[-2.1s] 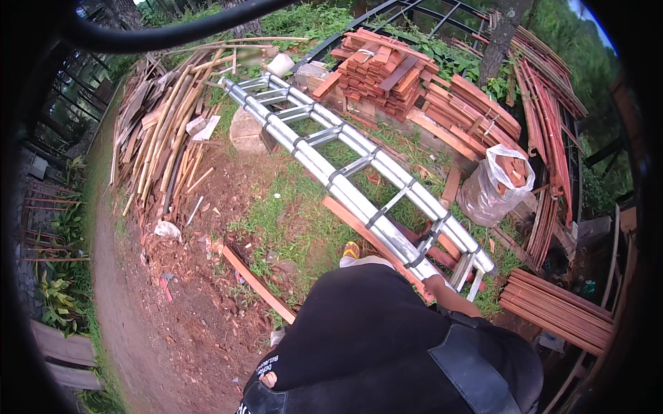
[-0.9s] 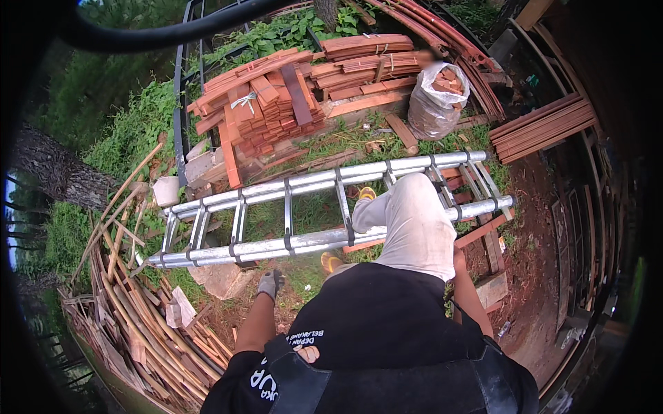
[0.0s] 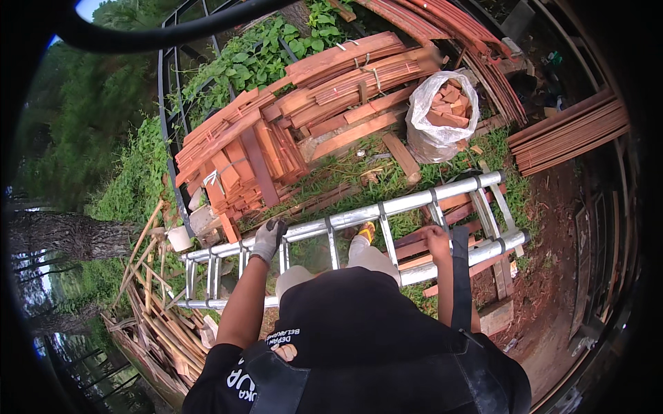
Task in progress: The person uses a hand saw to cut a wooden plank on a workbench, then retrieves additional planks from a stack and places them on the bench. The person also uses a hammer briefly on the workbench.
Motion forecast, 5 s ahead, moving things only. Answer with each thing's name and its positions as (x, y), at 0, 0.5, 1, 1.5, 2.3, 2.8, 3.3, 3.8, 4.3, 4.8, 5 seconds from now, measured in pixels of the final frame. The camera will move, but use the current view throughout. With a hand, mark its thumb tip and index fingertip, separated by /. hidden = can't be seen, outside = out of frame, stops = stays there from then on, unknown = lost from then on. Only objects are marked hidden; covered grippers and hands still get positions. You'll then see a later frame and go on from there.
reddish-brown wooden plank: (375, 107) (375, 107) (375, 107) (375, 107) (376, 92) (362, 95) (363, 95) (366, 102) (381, 109) stops
left hand: (278, 222)/(280, 224) (280, 217)/(276, 222) (333, 102)/(327, 100) (322, 85)/(315, 71) (321, 98)/(315, 81) (296, 99)/(295, 100) (296, 100)/(289, 100) (324, 80)/(315, 66) (332, 89)/(327, 72) (330, 94)/(332, 82) (330, 97)/(330, 89)
right hand: (426, 231)/(423, 232) (431, 271)/(430, 274) (419, 235)/(420, 238) (430, 157)/(433, 165) (370, 67)/(373, 74) (370, 67)/(369, 71) (366, 67)/(365, 71) (375, 69)/(376, 74) (386, 75)/(388, 80) stops

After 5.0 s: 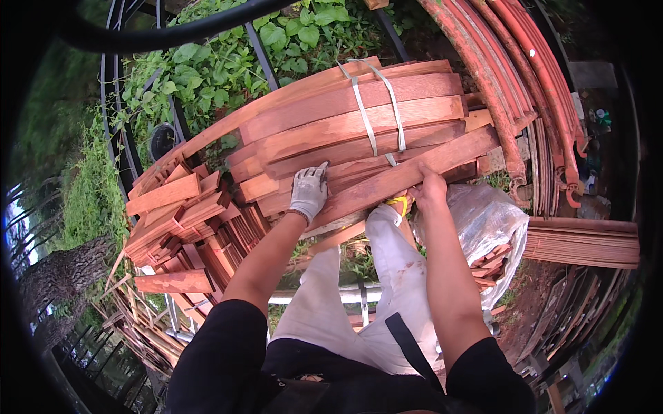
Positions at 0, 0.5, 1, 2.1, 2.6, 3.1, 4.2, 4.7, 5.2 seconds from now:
reddish-brown wooden plank: (399, 179) (379, 158) (367, 152) (378, 159) (380, 161) (381, 165) (379, 171) (383, 165) (387, 158)
wooden plank with dark stains: (357, 124) (357, 124) (357, 124) (364, 123) (364, 121) (366, 119) (379, 123) (387, 124) (397, 121)
plank bundle tied with white straps: (352, 112) (352, 112) (352, 112) (356, 109) (357, 107) (357, 105) (372, 108) (384, 108) (394, 106)
left hand: (320, 181)/(321, 162) (255, 158)/(258, 155) (262, 174)/(261, 163) (270, 156)/(266, 161) (295, 159)/(282, 129) (285, 157)/(262, 133) (298, 162)/(291, 130) (297, 163)/(289, 131) (291, 168)/(282, 138)
right hand: (422, 161)/(419, 160) (407, 147)/(403, 146) (392, 139)/(388, 139) (398, 143)/(395, 145) (402, 149)/(399, 148) (409, 154)/(404, 155) (415, 161)/(413, 161) (414, 161)/(412, 162) (404, 159)/(402, 161)

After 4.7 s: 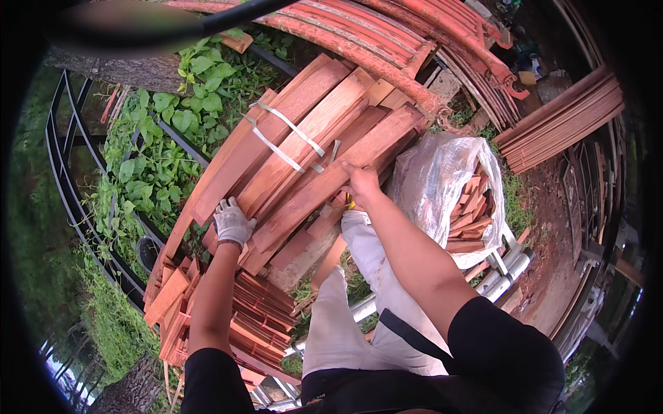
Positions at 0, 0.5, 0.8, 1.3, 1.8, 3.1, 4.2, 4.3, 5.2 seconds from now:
reddish-brown wooden plank: (331, 179) (339, 170) (331, 182) (340, 178) (335, 180) (330, 212) (334, 211) (338, 206) (358, 211)
wooden plank with dark stains: (298, 148) (304, 140) (298, 151) (303, 154) (285, 171) (290, 160) (295, 166) (288, 176) (277, 186)
plank bundle tied with white straps: (285, 138) (288, 130) (281, 140) (272, 151) (256, 160) (266, 148) (267, 154) stops
left hand: (253, 223)/(232, 202) (251, 229)/(230, 209) (258, 231)/(233, 210) (262, 221)/(243, 208) (247, 240)/(226, 234) (243, 246)/(228, 229) (253, 241)/(259, 242) (251, 243)/(258, 244) (235, 263)/(240, 258)
right hand: (342, 162)/(344, 163) (335, 165)/(338, 167) (340, 167)/(346, 165) (352, 159)/(354, 159) (352, 155)/(352, 155) (337, 178)/(338, 175) (362, 229)/(357, 219) (357, 230)/(349, 221) (380, 235)/(376, 217)

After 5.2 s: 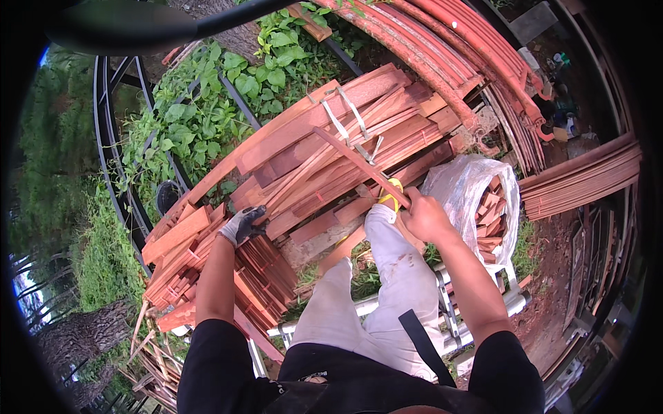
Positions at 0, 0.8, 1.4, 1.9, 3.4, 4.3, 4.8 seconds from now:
reddish-brown wooden plank: (394, 191) (462, 229) (451, 146) (528, 154) hidden (390, 374) (410, 390)
wooden plank with dark stains: (326, 155) (197, 147) (282, 67) (318, 80) (338, 171) (524, 340) (543, 341)
left hand: (260, 213)/(264, 213) (146, 146)/(118, 147) (313, 54)/(255, 40) (359, 75)/(296, 36) (387, 17)/(389, 34) (540, 346)/(535, 335) (560, 343)/(558, 331)
right hand: (408, 217)/(407, 202) (465, 292)/(466, 254) (468, 262)/(476, 188) (510, 274)/(515, 217) (364, 372)/(363, 370) (364, 382)/(361, 380) (391, 395)/(386, 393)

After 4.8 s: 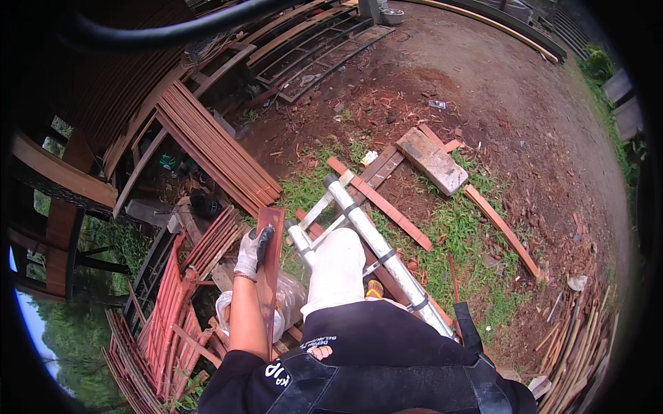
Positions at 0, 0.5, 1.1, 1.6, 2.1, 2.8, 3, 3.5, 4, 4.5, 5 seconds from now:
reddish-brown wooden plank: (456, 290) (507, 283) (487, 200) (493, 146) (516, 110) (485, 27) (468, 13) outside outside outside outside
wooden plank with dark stains: (268, 274) (335, 221) (417, 141) (450, 102) (488, 93) (466, 21) (448, 5) outside outside outside outside
left hand: (271, 227)/(271, 230) (344, 188)/(340, 194) (437, 120)/(430, 125) (432, 67)/(430, 74) (463, 62)/(468, 72) (482, 31)/(479, 31) (462, 14)/(458, 14) outside outside outside outside
right hand: (451, 323)/(458, 318) (503, 310)/(508, 299) (489, 208)/(485, 204) (496, 156)/(495, 157) (523, 118)/(520, 120) (496, 37)/(493, 38) (477, 20)/(474, 21) outside outside outside outside

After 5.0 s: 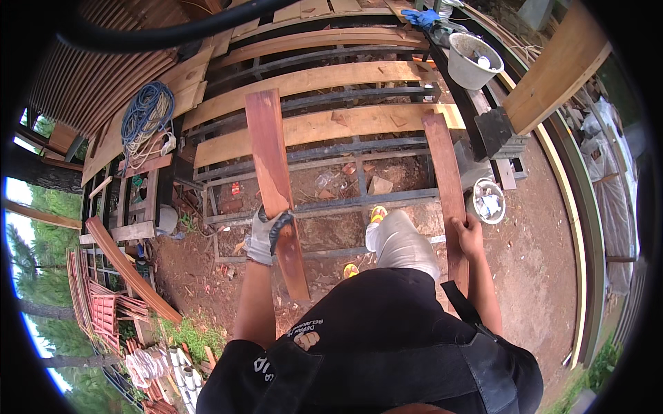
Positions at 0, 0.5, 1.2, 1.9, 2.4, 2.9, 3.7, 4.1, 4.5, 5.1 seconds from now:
reddish-brown wooden plank: (453, 207) (428, 134) outside outside outside outside outside outside outside outside
wooden plank with dark stains: (277, 197) (333, 64) (318, 16) outside outside outside outside outside outside outside
left hand: (287, 212)/(282, 202) (334, 96)/(324, 87) (315, 36)/(303, 37) outside outside outside outside outside outside outside
right hand: (453, 217)/(456, 220) (425, 144)/(432, 145) (374, 6)/(386, 10) outside outside outside outside outside outside outside

